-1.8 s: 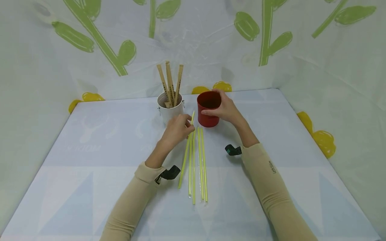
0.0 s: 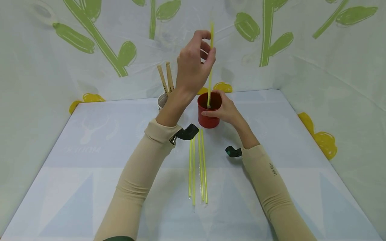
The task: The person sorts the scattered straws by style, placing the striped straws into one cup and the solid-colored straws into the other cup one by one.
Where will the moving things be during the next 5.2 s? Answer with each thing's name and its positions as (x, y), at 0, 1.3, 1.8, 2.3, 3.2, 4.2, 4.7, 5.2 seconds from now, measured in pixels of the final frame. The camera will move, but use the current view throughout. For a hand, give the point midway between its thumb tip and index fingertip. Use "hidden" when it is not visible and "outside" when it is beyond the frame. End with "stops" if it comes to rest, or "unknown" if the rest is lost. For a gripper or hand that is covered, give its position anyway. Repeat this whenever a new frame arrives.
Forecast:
yellow wrapped straw: (211, 65) (216, 86) (214, 84) stops
left hand: (212, 42) (212, 70) (213, 98) (202, 120) (190, 133) (191, 139) (189, 147) (187, 147)

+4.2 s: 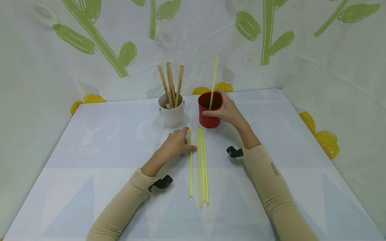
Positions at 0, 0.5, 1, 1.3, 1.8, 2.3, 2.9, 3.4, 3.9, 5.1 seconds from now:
yellow wrapped straw: (191, 161) (188, 161) (185, 162) (184, 162) (183, 162) (182, 162) (181, 158) (181, 153) (182, 146) (204, 107)
left hand: (191, 139) (190, 147) (188, 147) (188, 146) (188, 146) (188, 146) (187, 139) (186, 135) (186, 131) (204, 99)

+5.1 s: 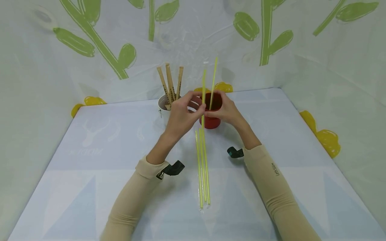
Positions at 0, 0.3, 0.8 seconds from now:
yellow wrapped straw: (203, 107) (212, 86) (209, 72)
left hand: (203, 100) (211, 79) (208, 63)

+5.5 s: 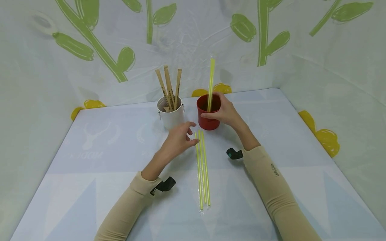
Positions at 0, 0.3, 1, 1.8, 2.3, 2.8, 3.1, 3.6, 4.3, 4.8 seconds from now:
yellow wrapped straw: (199, 170) (199, 170) (199, 171) (188, 171) (185, 171) (185, 170) (184, 168) (186, 158) (185, 147) (189, 132)
left hand: (197, 134) (198, 138) (198, 144) (195, 147) (193, 146) (194, 146) (193, 143) (195, 134) (193, 121) (193, 109)

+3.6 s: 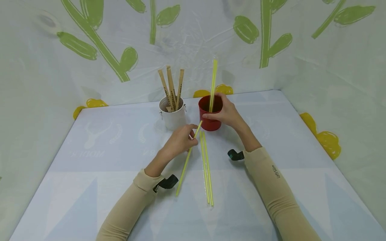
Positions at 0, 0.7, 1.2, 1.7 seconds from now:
yellow wrapped straw: (188, 159) (187, 147) (191, 132) (203, 113)
left hand: (196, 135) (194, 122) (195, 110) (206, 94)

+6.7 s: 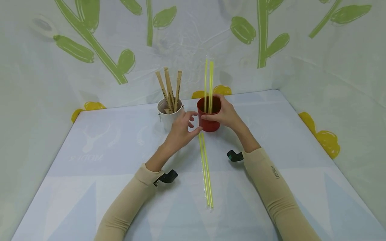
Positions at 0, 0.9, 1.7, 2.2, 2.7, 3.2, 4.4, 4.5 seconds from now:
yellow wrapped straw: (204, 169) (204, 169) (201, 169) (198, 168) (185, 169) (180, 166) (189, 136) (189, 132)
left hand: (198, 122) (199, 141) (198, 146) (197, 147) (190, 148) (192, 142) (192, 114) (191, 112)

